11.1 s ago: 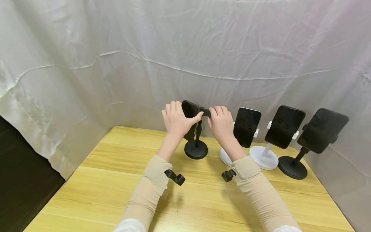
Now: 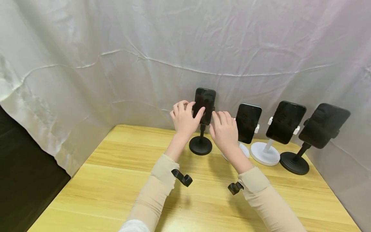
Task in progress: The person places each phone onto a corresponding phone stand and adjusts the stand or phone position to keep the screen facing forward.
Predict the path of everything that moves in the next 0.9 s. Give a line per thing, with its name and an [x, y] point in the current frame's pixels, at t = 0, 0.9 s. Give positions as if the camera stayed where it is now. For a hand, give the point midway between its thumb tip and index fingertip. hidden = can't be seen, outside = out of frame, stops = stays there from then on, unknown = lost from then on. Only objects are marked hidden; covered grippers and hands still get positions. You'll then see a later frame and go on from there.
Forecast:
left hand: [200, 105] [196, 116]
right hand: [213, 118] [220, 127]

